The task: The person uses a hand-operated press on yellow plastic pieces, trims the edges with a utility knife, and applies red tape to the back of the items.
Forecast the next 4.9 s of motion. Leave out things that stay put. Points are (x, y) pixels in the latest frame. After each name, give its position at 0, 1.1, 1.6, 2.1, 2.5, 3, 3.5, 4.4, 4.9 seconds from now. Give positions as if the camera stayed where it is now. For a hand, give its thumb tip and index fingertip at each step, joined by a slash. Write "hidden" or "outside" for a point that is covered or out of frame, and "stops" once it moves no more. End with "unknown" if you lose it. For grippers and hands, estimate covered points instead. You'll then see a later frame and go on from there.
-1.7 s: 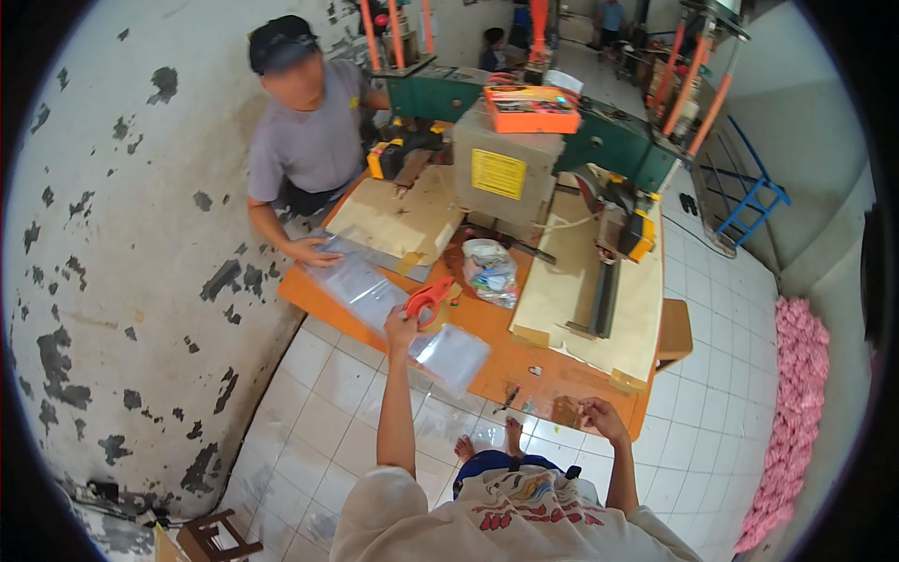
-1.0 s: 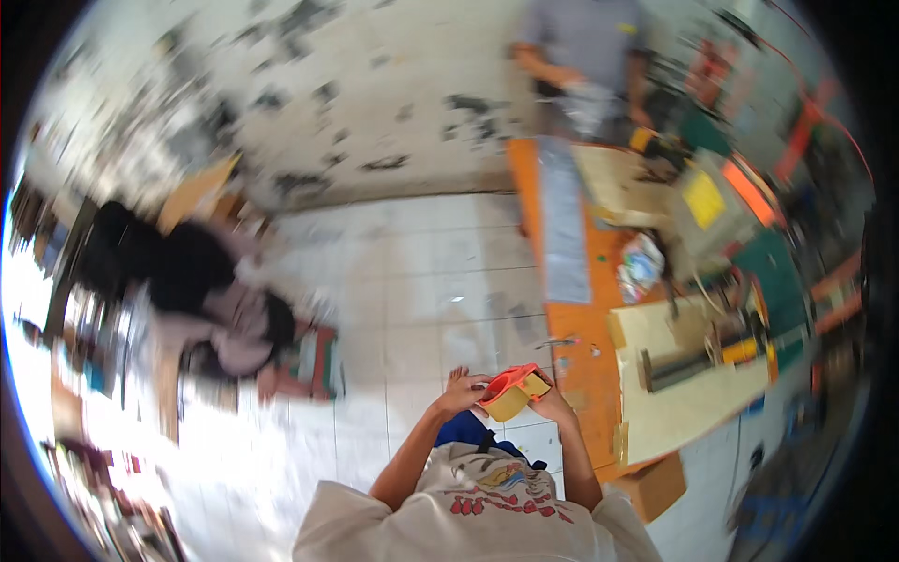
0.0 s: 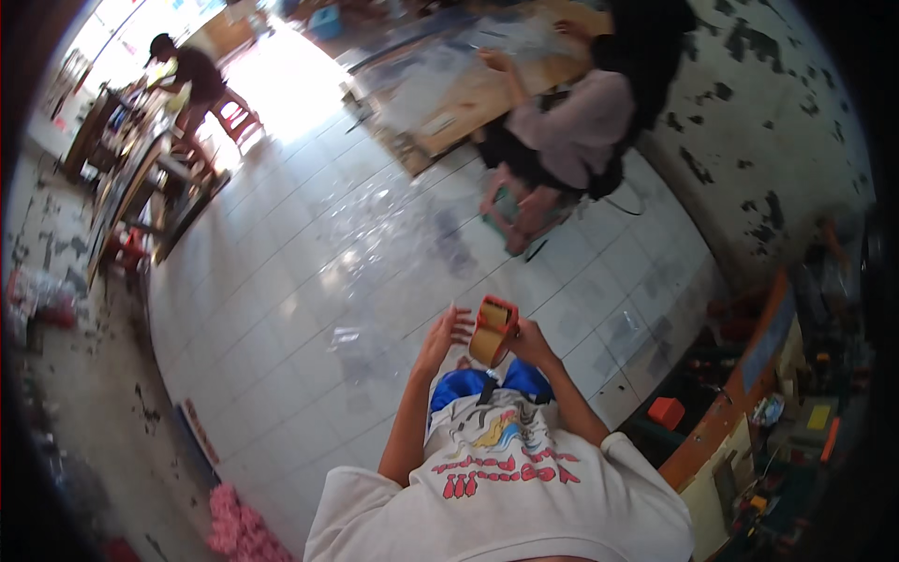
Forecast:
red tape dispenser with brown tape roll: (493, 330) (219, 296) (158, 281) (124, 290) (109, 308) (88, 274) (93, 259) (93, 250) (91, 250)
left hand: (454, 306)/(470, 308) (198, 305)/(194, 300) (143, 286)/(146, 280) (114, 298)/(114, 299) (103, 317)/(103, 318) (81, 273)/(82, 269) (89, 232)/(90, 231) (108, 194)/(107, 190) (106, 195)/(107, 193)
right hand: (500, 334)/(496, 316) (225, 290)/(231, 289) (162, 278)/(171, 276) (124, 286)/(131, 284) (109, 303)/(115, 302) (92, 273)/(95, 274) (92, 259)/(94, 255) (92, 252)/(95, 245) (90, 250)/(93, 247)

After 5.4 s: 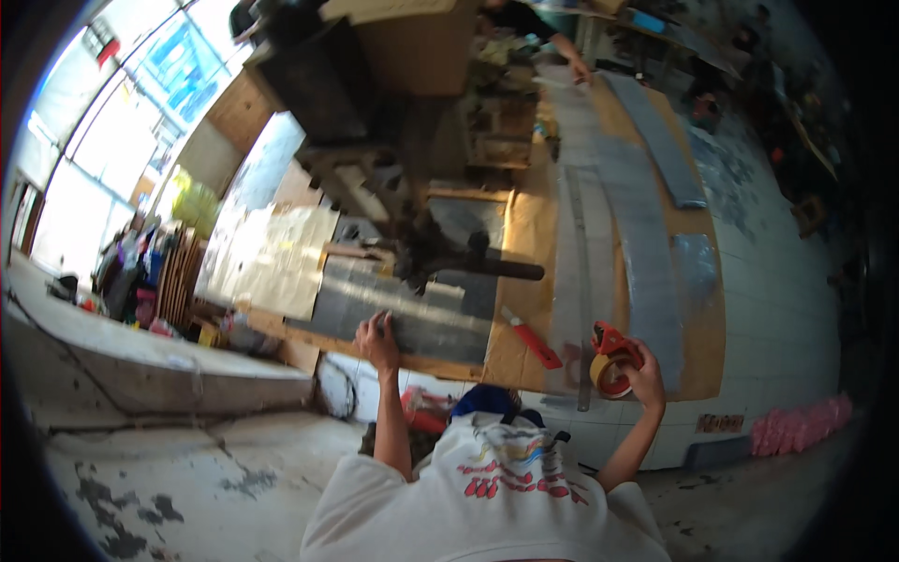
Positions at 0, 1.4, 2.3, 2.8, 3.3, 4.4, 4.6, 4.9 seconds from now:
red tape dispenser with brown tape roll: (614, 361) (516, 363) (528, 344) (517, 342) (516, 345) (478, 380) (465, 395) (456, 398)
left hand: (387, 315)/(381, 311) (407, 322)/(398, 316) (409, 322)/(407, 312) (411, 320)/(406, 310) (414, 327)/(398, 318) (412, 375)/(430, 353) (419, 372)/(441, 365) (422, 373)/(438, 371)
right hand: (620, 359)/(621, 337) (526, 363)/(515, 338) (529, 349)/(549, 326) (518, 346)/(534, 323) (516, 352)/(532, 326) (487, 393)/(496, 378) (478, 402)/(477, 392) (471, 404)/(460, 399)

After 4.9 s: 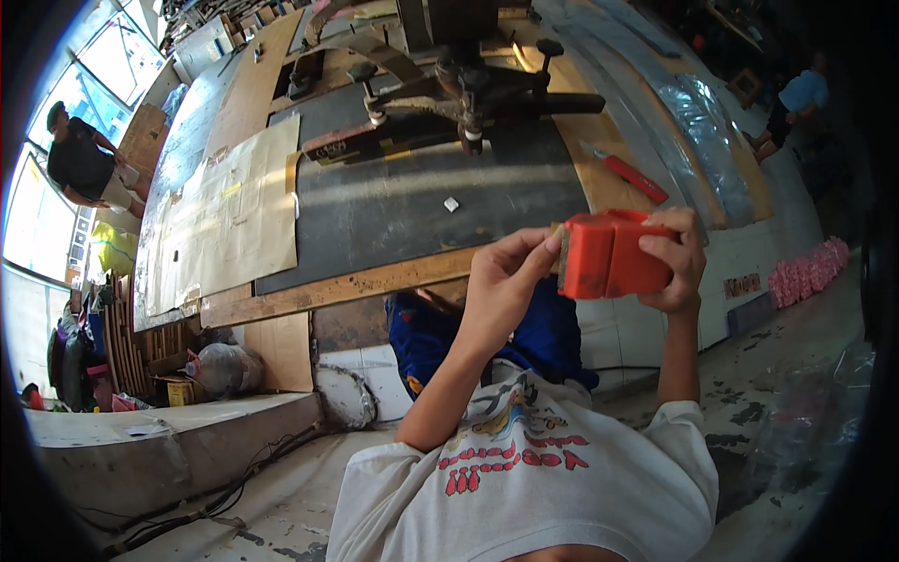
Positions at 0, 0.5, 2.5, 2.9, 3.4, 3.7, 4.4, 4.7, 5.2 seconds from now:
red tape dispenser with brown tape roll: (614, 254) (551, 258) (573, 277) (579, 277) (577, 236) (543, 105) (562, 145) (562, 157) (536, 165)
cut piece of yellow-brown tape: hidden hidden hidden hidden hidden hidden (442, 148) (463, 153) (342, 168)
left hand: (550, 234)/(565, 229) (502, 232)/(509, 231) (491, 240)/(488, 243) (484, 235)/(483, 239) (506, 217)/(501, 215) (439, 144)/(434, 147) (436, 169)/(414, 139) (464, 175)/(444, 143) (370, 199)/(337, 168)
right hand: (625, 264)/(641, 235) (569, 315)/(590, 217) (588, 323)/(618, 282) (588, 322)/(619, 282) (576, 263)/(613, 228) (527, 179)/(546, 132) (563, 205)/(618, 152) (570, 210)/(616, 147) (540, 202)/(583, 163)

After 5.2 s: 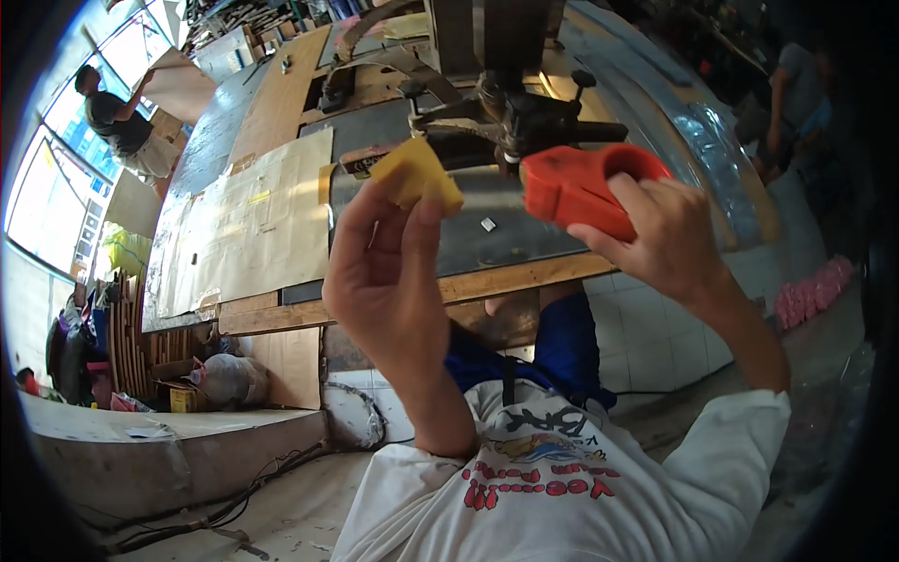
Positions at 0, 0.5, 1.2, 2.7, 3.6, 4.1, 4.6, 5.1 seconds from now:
red tape dispenser with brown tape roll: (590, 187) (694, 148) (678, 155) (685, 162) stops
small silver-white square piece: (489, 225) (489, 225) (489, 225) (489, 225) (531, 231) (553, 235) (545, 231) (539, 220)
cut piece of yellow-brown tape: (417, 176) (458, 199) (572, 223) hidden (584, 171) (594, 165) (573, 174) (568, 175)
left hand: (444, 208)/(411, 176) (458, 214)/(447, 180) (572, 241)/(566, 215) (493, 234)/(485, 202) (516, 216)/(513, 203) (555, 238)/(555, 220) (548, 236)/(550, 217) (543, 223)/(549, 209)
right hand: (581, 223)/(620, 188) (690, 160)/(709, 148) (676, 153)/(695, 150) (630, 259)/(639, 241) (590, 201)/(594, 177) (591, 219)/(602, 175) (564, 228)/(577, 184) (553, 219)/(573, 180)

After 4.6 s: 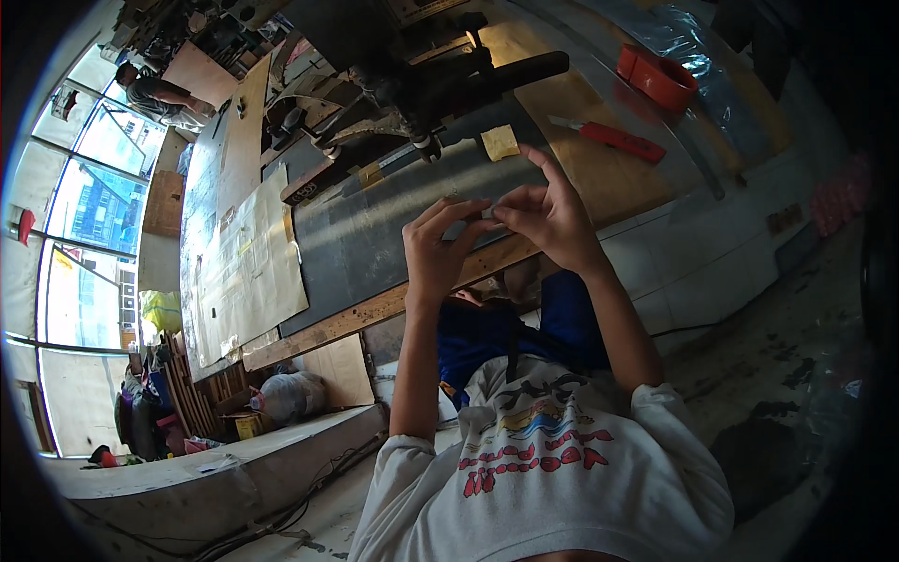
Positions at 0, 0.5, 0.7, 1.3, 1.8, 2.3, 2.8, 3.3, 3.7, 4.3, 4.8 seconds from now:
small silver-white square piece: (487, 212) (483, 200) (481, 187) (483, 188) (475, 174) (466, 161) (459, 148) (461, 148) hidden hidden hidden
cut piece of yellow-brown tape: (500, 142) (502, 140) (522, 126) (513, 157) (523, 152) (498, 89) (492, 87) (497, 84) (633, 47) outside hidden
left hand: (491, 218)/(486, 198) (484, 204)/(487, 187) (479, 190)/(478, 178) (482, 191)/(478, 177) (472, 158)/(460, 150) (482, 172)/(466, 148) (468, 165)/(457, 140) (471, 169)/(453, 146) (501, 170)/(470, 142) (484, 171)/(457, 136) (484, 181)/(450, 141)
right hand: (501, 207)/(513, 148) (496, 195)/(514, 142) (515, 170)/(529, 129) (529, 155)/(527, 147) (535, 148)/(532, 145) (496, 153)/(508, 100) (473, 146)/(496, 85) (479, 146)/(500, 90) (613, 106)/(635, 55) (638, 29)/outside (637, 42)/(621, 25)

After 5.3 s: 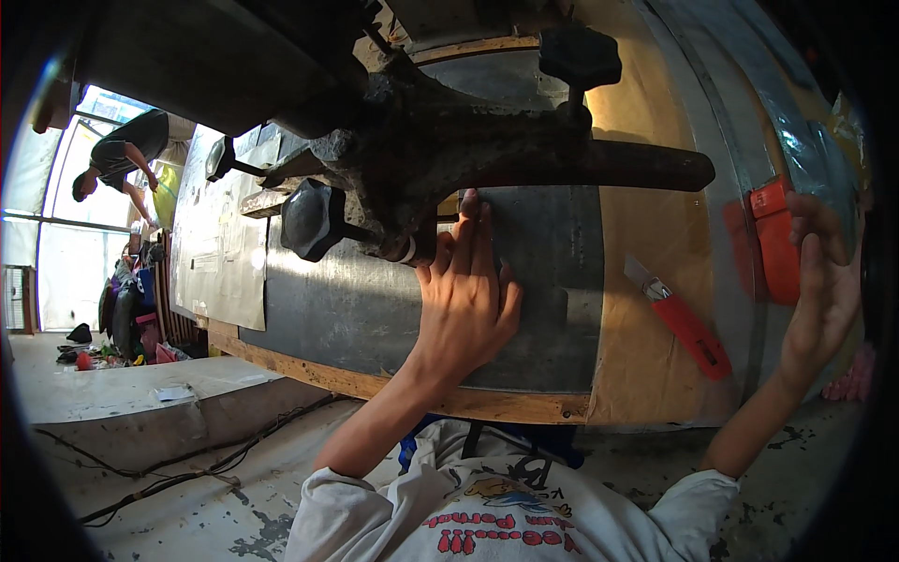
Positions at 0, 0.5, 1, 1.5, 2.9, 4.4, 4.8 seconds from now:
cut piece of yellow-brown tape: hidden hidden hidden hidden (646, 337) (489, 318) (482, 325)
left hand: (504, 274)/(478, 204) (505, 277)/(476, 202) (502, 276)/(478, 203) (501, 275)/(477, 204) (571, 349)/(556, 253) (468, 314)/(468, 271) (476, 320)/(475, 301)
right hand: (815, 244)/(821, 182) (818, 246)/(829, 181) (819, 245)/(804, 206) (820, 246)/(838, 182) (672, 378)/(674, 330) (506, 330)/(546, 279) (500, 334)/(536, 285)

